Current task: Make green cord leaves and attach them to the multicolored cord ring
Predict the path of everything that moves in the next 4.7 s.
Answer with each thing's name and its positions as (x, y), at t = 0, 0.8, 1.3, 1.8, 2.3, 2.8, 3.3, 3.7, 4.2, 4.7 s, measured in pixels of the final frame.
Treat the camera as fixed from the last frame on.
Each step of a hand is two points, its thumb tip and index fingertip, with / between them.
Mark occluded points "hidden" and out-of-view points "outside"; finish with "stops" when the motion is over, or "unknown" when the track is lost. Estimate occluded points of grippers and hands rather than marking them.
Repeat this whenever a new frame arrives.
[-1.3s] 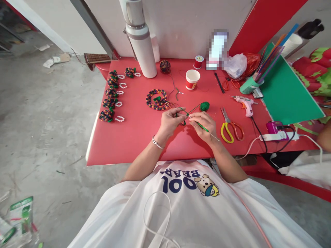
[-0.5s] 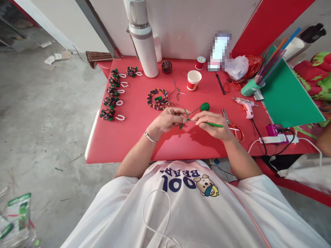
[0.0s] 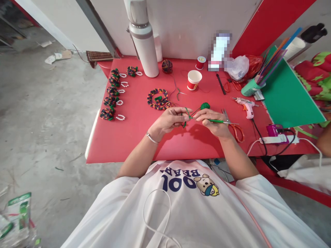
green-handled crochet hook: (214, 121) (208, 123) (206, 128) (206, 129) (210, 123) stops
small green cord leaf: (189, 118) (189, 114) (190, 113) (190, 113) (189, 115) (192, 114) (193, 119) (194, 121) (195, 121) (195, 117)
left hand: (191, 121)/(192, 112) (193, 117)/(189, 107) (191, 114)/(190, 115) (190, 115)/(190, 116) (191, 115)/(186, 119) (193, 117)/(190, 119) (188, 117)/(188, 110) (189, 118)/(191, 115) (197, 119)/(196, 106) (195, 117)/(191, 103)
right hand: (201, 122)/(196, 121) (200, 119)/(194, 117) (195, 122)/(191, 118) (193, 123)/(190, 118) (201, 121)/(195, 118) (203, 120)/(195, 118) (204, 120)/(197, 118) (209, 120)/(201, 119) (203, 124)/(198, 120) (204, 120)/(198, 118)

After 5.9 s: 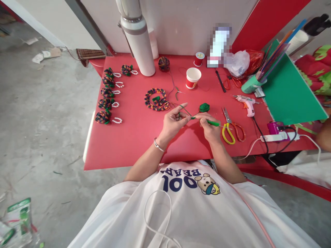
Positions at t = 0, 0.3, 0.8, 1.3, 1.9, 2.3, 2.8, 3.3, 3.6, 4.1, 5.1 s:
green-handled crochet hook: (209, 122) (206, 128) (210, 118) (211, 117) (204, 129) (206, 129) (210, 119) (208, 121) (205, 127) stops
left hand: (193, 118)/(188, 103) (193, 119)/(191, 105) (191, 120)/(190, 110) (190, 120)/(189, 110) (190, 117)/(186, 107) (189, 119)/(189, 111) (190, 121)/(191, 111) (193, 119)/(190, 109) stops
right hand: (200, 118)/(195, 118) (195, 123)/(192, 118) (205, 117)/(197, 119) (204, 118)/(198, 121) (190, 125)/(188, 123) (191, 128)/(188, 123) (205, 119)/(198, 121) (200, 119)/(194, 118) (193, 122)/(189, 119) (196, 128)/(193, 122) (193, 129)/(191, 121)

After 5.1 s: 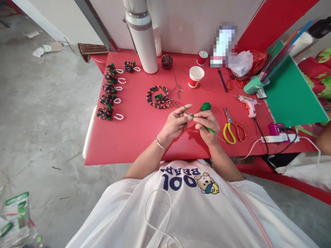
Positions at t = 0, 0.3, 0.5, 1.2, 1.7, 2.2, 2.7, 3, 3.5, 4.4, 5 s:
green-handled crochet hook: (208, 128) (208, 128) (209, 127) (210, 126) (211, 126) (213, 126) (209, 123) (210, 123) (212, 122) (211, 118) (216, 116)
left hand: (194, 117)/(193, 106) (193, 118)/(193, 107) (194, 117)/(192, 106) (193, 118)/(193, 107) (193, 119)/(194, 108) (191, 123)/(195, 112) (193, 123)/(196, 113) (196, 120)/(194, 108) (194, 116)/(192, 108) (192, 118)/(191, 111) (192, 116)/(190, 110)
right hand: (195, 127)/(194, 120) (195, 128)/(193, 120) (197, 126)/(194, 119) (198, 125)/(193, 119) (199, 128)/(194, 122) (200, 131)/(196, 126) (203, 125)/(196, 122) (202, 122)/(196, 118) (203, 120)/(198, 118) (205, 118)/(198, 116) (203, 117)/(199, 117)

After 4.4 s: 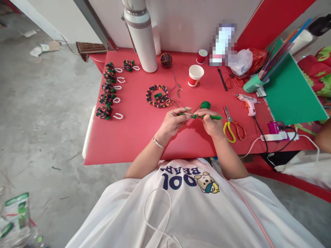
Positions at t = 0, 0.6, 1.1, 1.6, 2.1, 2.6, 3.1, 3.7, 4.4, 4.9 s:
green-handled crochet hook: (211, 117) (215, 115) (200, 129) (216, 118) (210, 123) (200, 132) (212, 127) (218, 123) (211, 128) (221, 123)
left hand: (191, 117)/(191, 110) (192, 115)/(190, 109) (191, 115)/(190, 109) (190, 120)/(192, 115) (194, 117)/(193, 112) (196, 116)/(193, 109) (192, 120)/(193, 111) (192, 123)/(195, 113) (192, 121)/(195, 110) (192, 126)/(196, 117)
right hand: (205, 116)/(197, 115) (203, 116)/(198, 116) (190, 123)/(188, 118) (207, 120)/(200, 122) (199, 122)/(194, 120) (190, 124)/(189, 120) (198, 130)/(194, 124) (205, 125)/(199, 125) (198, 129)/(194, 122) (206, 129)/(200, 126)

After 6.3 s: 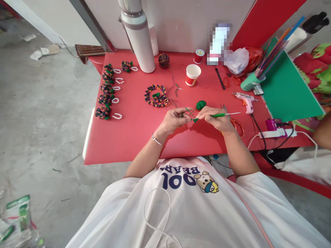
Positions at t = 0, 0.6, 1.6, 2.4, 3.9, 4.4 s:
green-handled crochet hook: (216, 116) (202, 132) (207, 124) (209, 129) (204, 131) (214, 124)
right hand: (204, 118)/(199, 119) (189, 124)/(188, 119) (195, 122)/(192, 120) (195, 128)/(191, 121) (191, 127)/(189, 121) (200, 127)/(195, 122)

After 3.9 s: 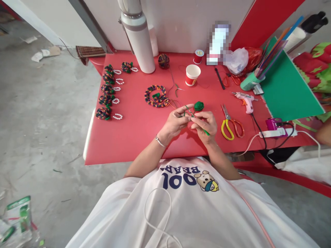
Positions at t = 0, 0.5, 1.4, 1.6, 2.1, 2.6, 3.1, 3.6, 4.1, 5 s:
green-handled crochet hook: (204, 130) (214, 123) (208, 119) (207, 121) (209, 118) (213, 115) (213, 114) (215, 114) (213, 116) (200, 131)
right hand: (191, 126)/(189, 120) (200, 126)/(195, 122) (203, 115)/(197, 114) (197, 118)/(192, 117) (204, 116)/(198, 113) (208, 116)/(201, 116) (205, 115)/(199, 115) (206, 116)/(199, 117) (200, 118)/(196, 119) (189, 123)/(188, 118)

